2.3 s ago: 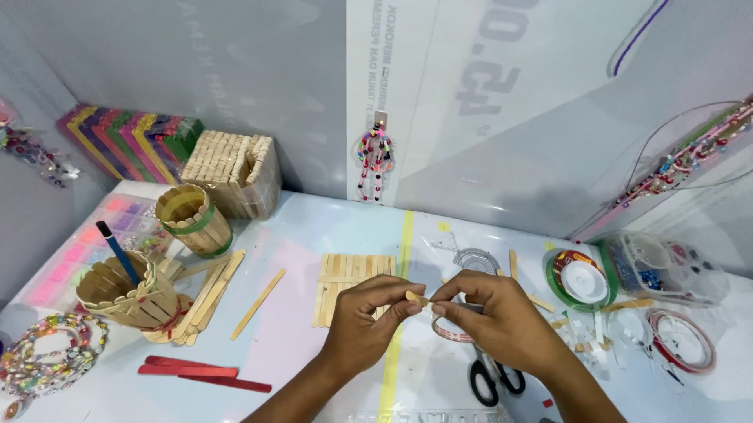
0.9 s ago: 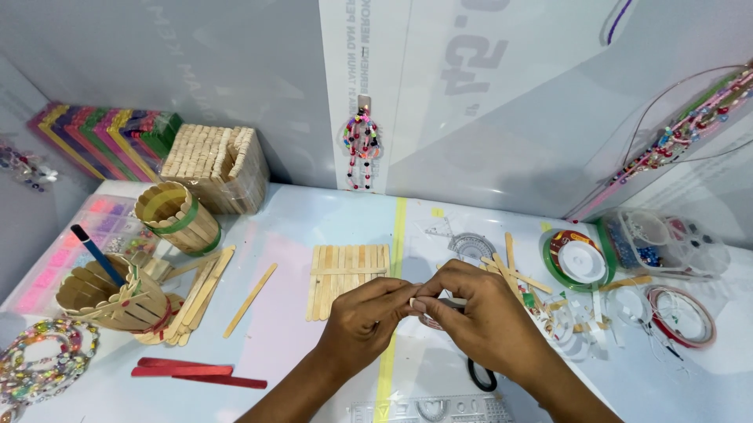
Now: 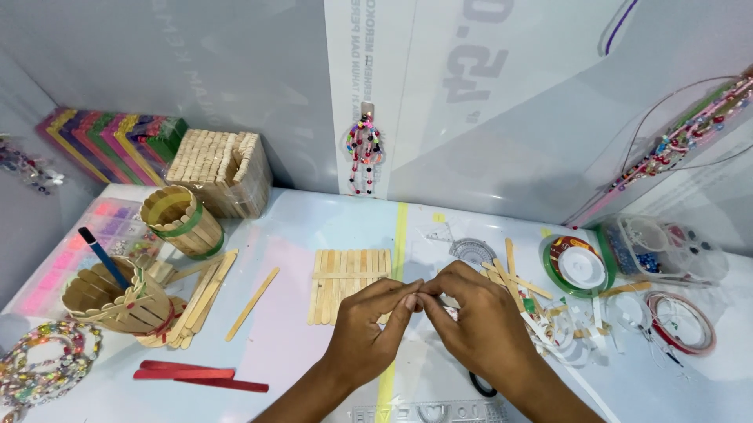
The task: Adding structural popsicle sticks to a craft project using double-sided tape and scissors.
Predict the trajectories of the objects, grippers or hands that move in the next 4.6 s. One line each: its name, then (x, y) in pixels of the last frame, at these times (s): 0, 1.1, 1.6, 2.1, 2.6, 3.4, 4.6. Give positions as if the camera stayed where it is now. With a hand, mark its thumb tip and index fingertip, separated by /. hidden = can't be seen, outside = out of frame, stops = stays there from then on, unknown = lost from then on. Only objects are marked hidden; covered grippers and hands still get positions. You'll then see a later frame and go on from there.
left hand: (411, 300)/(426, 283) (378, 273)/(384, 278) (366, 266)/(377, 274) (361, 259)/(373, 273) (362, 259)/(375, 273) (360, 258)/(374, 272) (359, 257)/(374, 262)
right hand: (421, 296)/(420, 295) (442, 282)/(443, 278) (459, 272)/(453, 256) (468, 259)/(458, 247) (464, 258)/(455, 248) (464, 258)/(453, 250) (457, 255)/(453, 255)

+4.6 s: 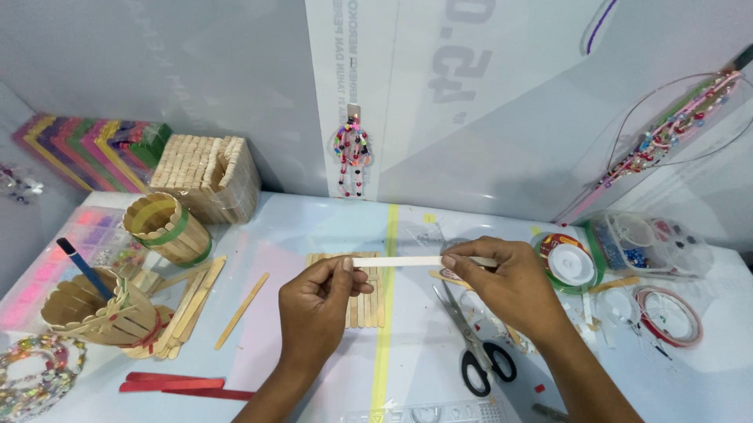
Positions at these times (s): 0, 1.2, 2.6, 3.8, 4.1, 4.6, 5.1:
wooden popsicle stick: (399, 261) (355, 279) (386, 328) (384, 343) (380, 345) (382, 344) (385, 343)
white double-sided tape roll: hidden (423, 304) hidden (401, 257) (404, 252) (404, 250) (400, 244)
black-handled scissors: (473, 344) (473, 344) (473, 344) (473, 344) (473, 344) (463, 337) (472, 328)
left hand: (347, 262)/(362, 266) (381, 279)/(383, 286) (391, 308)/(403, 334) (402, 309)/(406, 310) (397, 306)/(398, 307) (397, 307)/(396, 308) (395, 304)/(391, 308)
right hand: (445, 258)/(442, 257) (413, 285)/(406, 287) (412, 317)/(401, 323) (404, 295)/(414, 302) (409, 294)/(407, 286) (474, 371)/(472, 336) (485, 361)/(478, 335)

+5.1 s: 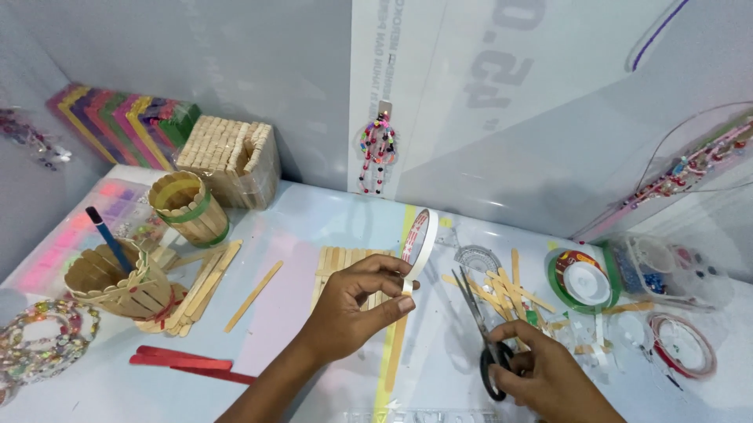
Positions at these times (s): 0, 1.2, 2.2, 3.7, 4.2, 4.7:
wooden popsicle stick: (398, 342) (404, 365) (397, 369) (392, 371) (391, 372) (379, 374)
white double-sided tape roll: (420, 244) (441, 269) (446, 279) (446, 281) (445, 281) (433, 278)
black-handled scissors: (486, 336) (494, 361) (485, 353) (484, 354) (483, 354) (470, 355)
left hand: (410, 304)/(405, 308) (422, 328)/(421, 332) (419, 336)/(412, 342) (416, 336)/(412, 343) (417, 337)/(413, 343) (407, 337)/(402, 338)
right hand: (491, 370)/(487, 343) (501, 392)/(486, 360) (496, 392)/(472, 359) (495, 387)/(468, 361) (495, 386)/(468, 360) (488, 377)/(467, 352)

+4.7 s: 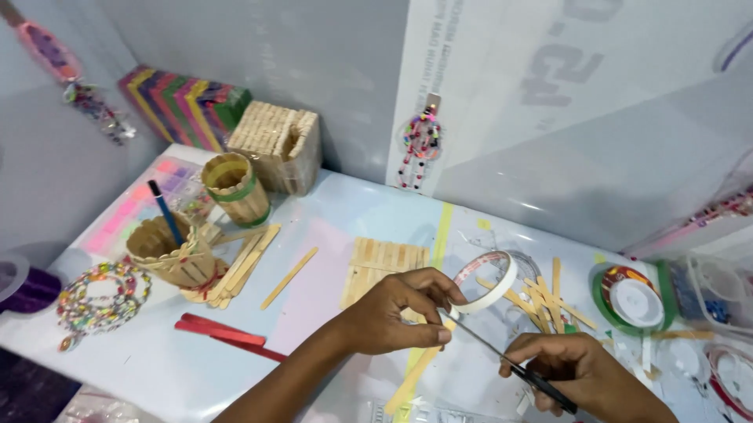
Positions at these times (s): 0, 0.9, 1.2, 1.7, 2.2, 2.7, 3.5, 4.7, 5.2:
wooden popsicle stick: (418, 369) (426, 366) (427, 370) (430, 376) (438, 307) (443, 303) (432, 290) (430, 293) (398, 284)
white double-sided tape roll: (484, 282) (458, 291) (466, 300) (489, 295) (507, 343) (505, 342) stops
black-handled scissors: (513, 365) (556, 340) (543, 347) (547, 341) (547, 341) (547, 341) (547, 341) (547, 341) (539, 321)
left hand: (449, 337)/(444, 337) (454, 331)/(448, 335) (455, 340)/(452, 339) (462, 349)/(460, 348) (444, 275)/(446, 273) (439, 269)/(433, 273) (422, 257)/(422, 257) (430, 260)/(429, 254) (406, 244)/(408, 244)
right hand: (524, 392)/(503, 363) (589, 372)/(571, 346) (555, 335)/(552, 312) (526, 286)/(509, 278) (520, 323)/(512, 323) (438, 316)/(450, 335) (436, 324)/(443, 335) (426, 330)/(443, 344) (556, 331)/(538, 324)

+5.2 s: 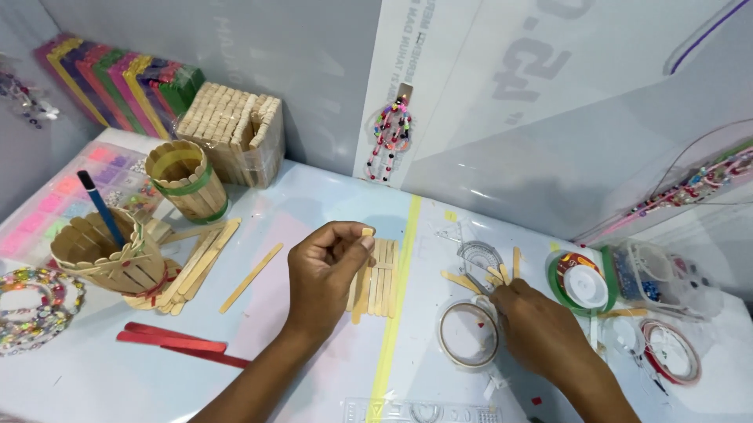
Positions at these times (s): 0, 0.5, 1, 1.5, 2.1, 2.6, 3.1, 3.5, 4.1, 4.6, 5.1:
wooden popsicle stick: (361, 282) (362, 271) (381, 258) (390, 253) (387, 313) (386, 288) (382, 301) (381, 302) (396, 279) (411, 289) (409, 300)
black-handled scissors: (500, 308) (514, 312) (516, 304) (474, 316) (423, 294) (412, 302) (416, 300) (415, 297) (427, 303) (443, 315) (449, 316)
left hand: (368, 240)/(369, 239) (376, 241)/(378, 233) (386, 248)/(390, 248) (394, 256)/(396, 254) (413, 283)/(419, 281) (403, 268)/(410, 265) (404, 267)/(409, 262) (403, 266)/(409, 260) (409, 274)/(411, 269) (416, 295)/(415, 291) (418, 305)/(418, 303)
right hand: (513, 313)/(496, 308) (525, 330)/(511, 309) (518, 297)/(512, 283) (477, 318)/(466, 300) (429, 302)/(425, 295) (435, 336)/(406, 298) (419, 331)/(410, 294) (419, 330)/(411, 289) (435, 337)/(417, 304) (459, 353)/(434, 319) (467, 359)/(441, 324)

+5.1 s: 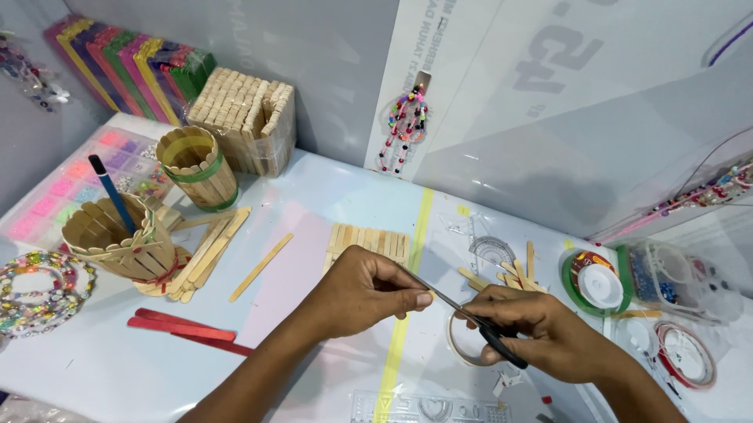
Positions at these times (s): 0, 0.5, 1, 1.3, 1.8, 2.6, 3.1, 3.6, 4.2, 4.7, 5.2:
wooden popsicle stick: (421, 295) (397, 262) (416, 264) (417, 267) (432, 290) (406, 305) (406, 307) (420, 282) (422, 294) (422, 295) (404, 253)
black-handled scissors: (468, 315) (482, 285) (496, 273) (493, 267) (475, 263) (447, 314) (445, 309) (485, 318) (481, 329) (481, 329) (499, 302)
left hand: (430, 300)/(430, 299) (395, 237)/(379, 233) (398, 244)/(383, 233) (394, 235)/(380, 210) (437, 296)/(440, 298) (425, 275)/(425, 261) (425, 274)/(424, 261) (424, 285)/(432, 281) (423, 292)/(427, 290) (423, 293)/(426, 291) (403, 253)/(407, 252)
right hand: (479, 357)/(453, 320) (451, 315)/(469, 295) (457, 289)/(479, 285) (463, 288)/(482, 280) (444, 288)/(461, 276) (424, 342)/(430, 327) (423, 338)/(432, 327) (475, 356)/(474, 338) (477, 374)/(482, 357) (478, 376)/(481, 356) (493, 336)/(513, 306)

